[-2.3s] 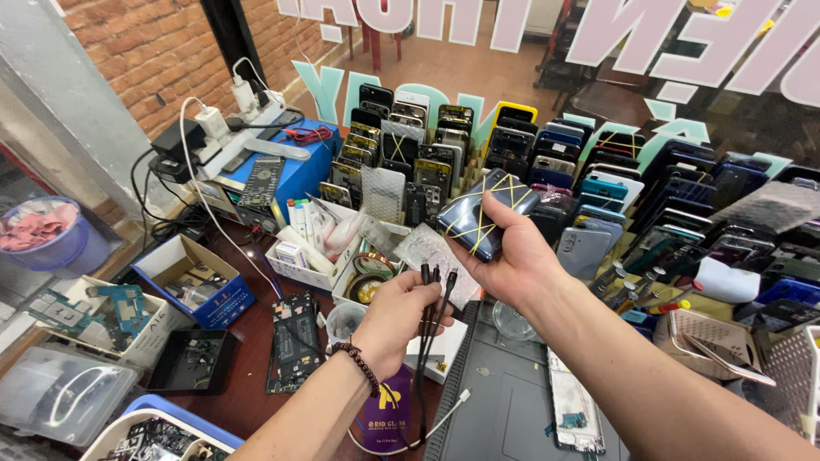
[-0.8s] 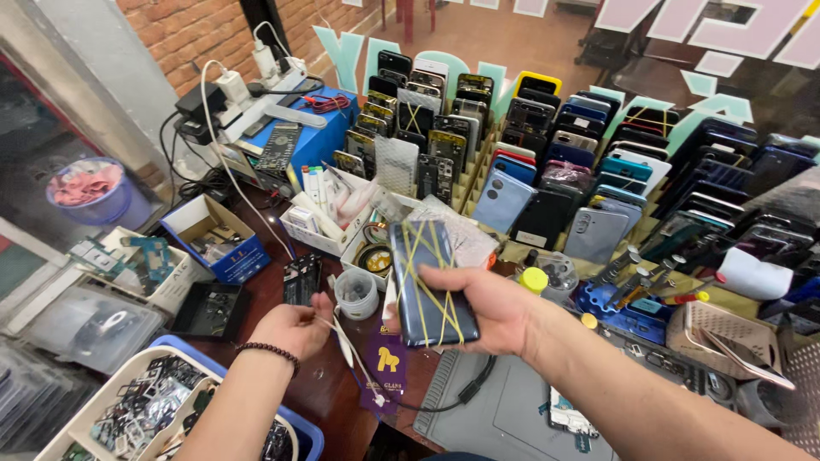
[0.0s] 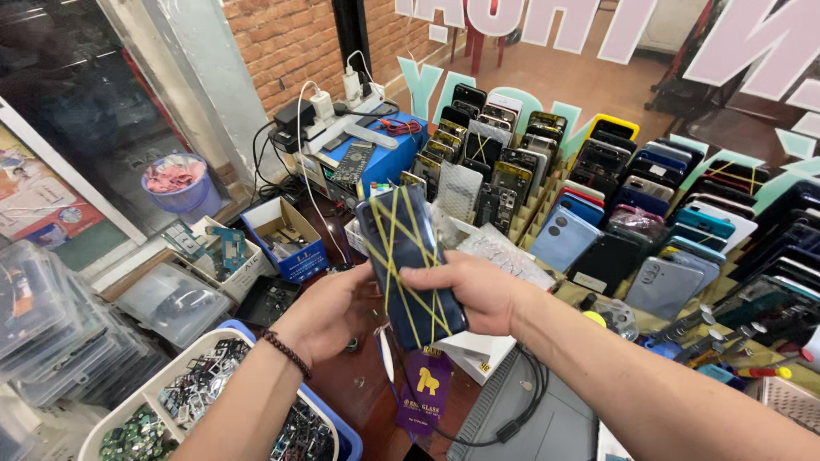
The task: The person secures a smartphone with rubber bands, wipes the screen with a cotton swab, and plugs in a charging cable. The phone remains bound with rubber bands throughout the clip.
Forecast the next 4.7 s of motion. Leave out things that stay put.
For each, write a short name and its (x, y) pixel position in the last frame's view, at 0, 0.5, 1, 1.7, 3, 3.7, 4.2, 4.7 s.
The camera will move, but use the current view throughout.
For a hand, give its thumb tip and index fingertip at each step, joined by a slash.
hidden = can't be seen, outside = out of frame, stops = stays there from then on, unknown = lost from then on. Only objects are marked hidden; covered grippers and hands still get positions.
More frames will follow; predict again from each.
dark smartphone bound with yellow rubber bands: (410, 266) (436, 189) (464, 187) (470, 185) (473, 193) (457, 228) (444, 214) (405, 200)
white charging cable: (381, 330) (350, 298) (397, 259) (402, 276) hidden (375, 365) (378, 365) (385, 340)
left hand: (370, 272)/(388, 274) (360, 223)/(372, 229) (435, 233)/(451, 235) (435, 247)/(451, 249) (454, 245)/(453, 265) (466, 285)/(432, 240) (477, 275)/(438, 224) (420, 244)/(437, 207)
right hand: (407, 275)/(390, 271) (440, 195)/(420, 199) (484, 170)/(460, 174) (485, 173)/(462, 174) (478, 190)/(457, 192) (457, 233)/(448, 232) (482, 205)/(443, 212) (409, 215)/(446, 174)

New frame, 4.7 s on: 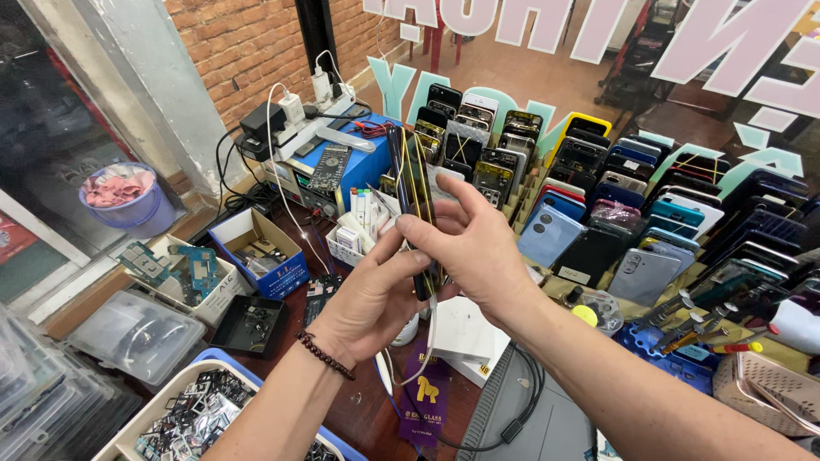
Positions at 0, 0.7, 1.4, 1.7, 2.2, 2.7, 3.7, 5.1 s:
dark smartphone bound with yellow rubber bands: (415, 211) (421, 214) (421, 220) (397, 251) (471, 265) (467, 270) (535, 310) hidden
white charging cable: (420, 366) (423, 364) (420, 368) (365, 374) (411, 378) (387, 368) (495, 361) hidden
left hand: (424, 253)/(435, 213) (426, 255)/(439, 217) (421, 254)/(438, 230) (379, 249)/(411, 270) (454, 275)/(462, 274) (452, 291)/(428, 267) outside unknown
right hand: (409, 224)/(439, 178) (407, 229)/(443, 160) (413, 233)/(446, 174) (462, 274)/(462, 267) (538, 337)/(531, 333) (587, 362)/(575, 355) outside unknown

